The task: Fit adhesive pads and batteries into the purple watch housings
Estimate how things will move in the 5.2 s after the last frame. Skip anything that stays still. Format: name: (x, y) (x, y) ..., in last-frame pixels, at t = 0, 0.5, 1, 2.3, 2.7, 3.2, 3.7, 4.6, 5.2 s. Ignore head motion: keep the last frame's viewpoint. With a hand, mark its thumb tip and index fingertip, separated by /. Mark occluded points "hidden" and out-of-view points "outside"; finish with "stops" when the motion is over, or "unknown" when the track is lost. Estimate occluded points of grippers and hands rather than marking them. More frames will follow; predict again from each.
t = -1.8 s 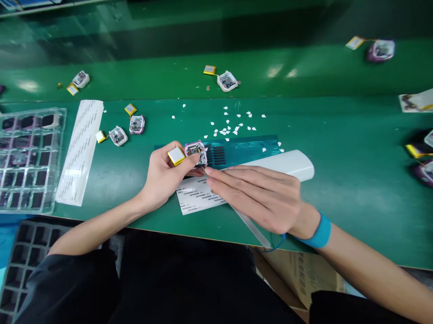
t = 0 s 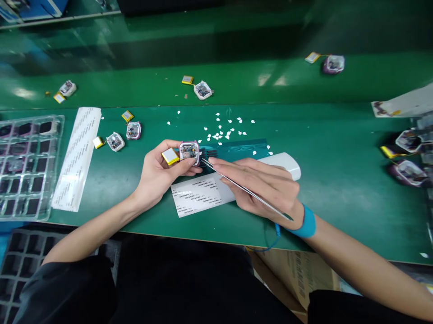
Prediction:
purple watch housing with battery: (189, 152) (167, 88) (115, 95) stops
pale watch housing with battery: (203, 90) (203, 90) (194, 85) (204, 172) (203, 174) (203, 176) (203, 181) (208, 185) (207, 184)
metal tweezers: (246, 189) (239, 196) (239, 183) (235, 178) (228, 184) (225, 186) (222, 202) (229, 201) (229, 196)
left hand: (200, 158)/(186, 149) (173, 104)/(167, 94) (195, 94)/(193, 89) (210, 174)/(206, 167) (207, 177)/(206, 168) (207, 176)/(208, 168) (206, 181)/(211, 177) (221, 181)/(221, 180) (222, 182)/(219, 181)
right hand: (224, 177)/(208, 168) (228, 180)/(214, 175) (233, 170)/(217, 166) (226, 176)/(214, 168) (223, 175)/(215, 168) (224, 175)/(212, 169) (231, 184)/(208, 174) (237, 178)/(218, 170) (225, 178)/(216, 170)

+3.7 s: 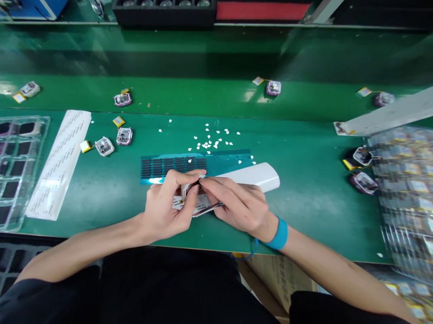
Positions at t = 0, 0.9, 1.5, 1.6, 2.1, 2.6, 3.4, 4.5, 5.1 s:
metal tweezers: (208, 209) (215, 208) (215, 203) (215, 203) (232, 165) (215, 201) (213, 173) (223, 166) (225, 163)
left hand: (193, 188)/(198, 184) (206, 188)/(207, 187) (208, 190)/(206, 188) (207, 190)/(206, 188) (201, 185)/(202, 177) (202, 185)/(196, 176) (204, 191)/(199, 186) (199, 176)/(192, 174) (197, 174)/(191, 174)
right hand: (217, 191)/(195, 181) (222, 186)/(205, 177) (212, 186)/(204, 177) (211, 186)/(203, 177) (233, 162)/(213, 147) (219, 184)/(202, 177) (201, 185)/(203, 186) (211, 163)/(208, 181) (214, 160)/(208, 178)

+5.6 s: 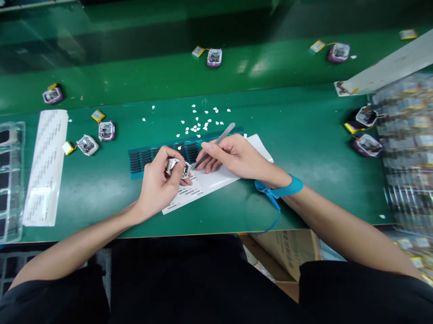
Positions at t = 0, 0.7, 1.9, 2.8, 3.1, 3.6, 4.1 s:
pale watch housing with battery: (180, 168) (182, 169) (175, 157) (185, 153) (179, 158) (139, 134) (143, 142)
metal tweezers: (214, 145) (225, 145) (244, 128) (218, 149) (234, 126) (225, 162) (217, 183)
right hand: (199, 144)/(198, 164) (208, 142)/(199, 165) (222, 129)/(211, 147) (202, 146)/(193, 146) (218, 125)/(206, 119) (204, 158)/(191, 147) (199, 175)/(187, 167)

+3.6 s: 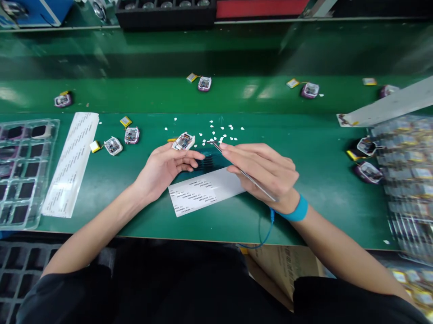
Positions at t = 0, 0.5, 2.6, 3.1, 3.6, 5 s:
pale watch housing with battery: (184, 141) (185, 148) hidden (121, 79) stops
purple watch housing with battery: (204, 84) (204, 84) (204, 84) (198, 87) (223, 167) (212, 173)
metal tweezers: (245, 173) (235, 191) (231, 208) (238, 185) (239, 182) (235, 186)
left hand: (188, 149)/(193, 151) (194, 150)/(186, 156) (171, 85)/(167, 77) (190, 83)/(177, 84) (226, 166)/(216, 158) (218, 170)/(216, 168)
right hand: (224, 167)/(214, 157) (217, 183)/(210, 174) (211, 193)/(210, 182) (230, 169)/(219, 163) (221, 169)/(220, 163) (229, 169)/(213, 162)

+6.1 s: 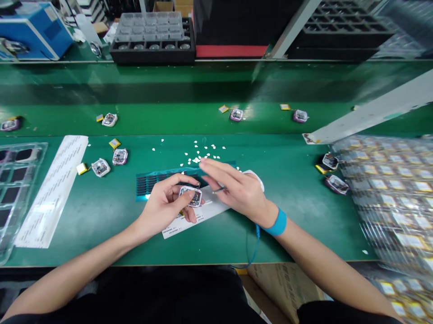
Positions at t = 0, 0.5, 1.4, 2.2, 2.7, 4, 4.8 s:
purple watch housing with battery: (191, 196) (191, 194) (194, 198) (194, 201) (196, 199) (181, 197) (195, 196)
metal tweezers: (219, 190) (210, 211) (214, 198) (218, 182) hidden (208, 186) (231, 177)
left hand: (202, 192)/(198, 186) (200, 192)/(191, 187) (199, 190)/(190, 194) (197, 195)/(193, 195) (203, 197)/(197, 196) (186, 197)/(187, 200) (208, 208)/(205, 188)
right hand: (214, 178)/(200, 169) (211, 194)/(196, 186) (202, 192)/(192, 188) (195, 190)/(199, 197) (207, 179)/(203, 194) (203, 175)/(205, 196) (221, 172)/(210, 185)

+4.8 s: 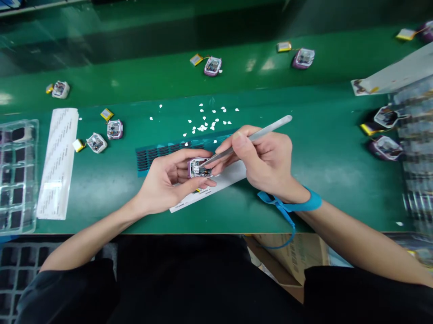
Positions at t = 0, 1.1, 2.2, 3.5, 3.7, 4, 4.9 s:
purple watch housing with battery: (200, 168) (197, 164) (202, 164) (177, 146) (178, 148) (182, 146) (116, 83)
metal tweezers: (246, 141) (267, 143) (246, 137) (225, 192) (225, 193) (226, 195) (231, 181)
left hand: (215, 181)/(211, 159) (203, 161)/(204, 151) (191, 159)/(205, 154) (186, 147)/(166, 156) (188, 148)/(169, 156) (191, 149)/(184, 131) (131, 82)/(123, 77)
right hand: (232, 134)/(218, 154) (244, 132)/(225, 148) (230, 133)/(218, 118) (205, 181)/(196, 179) (205, 184)/(195, 182) (206, 183)/(193, 178) (210, 171)/(203, 166)

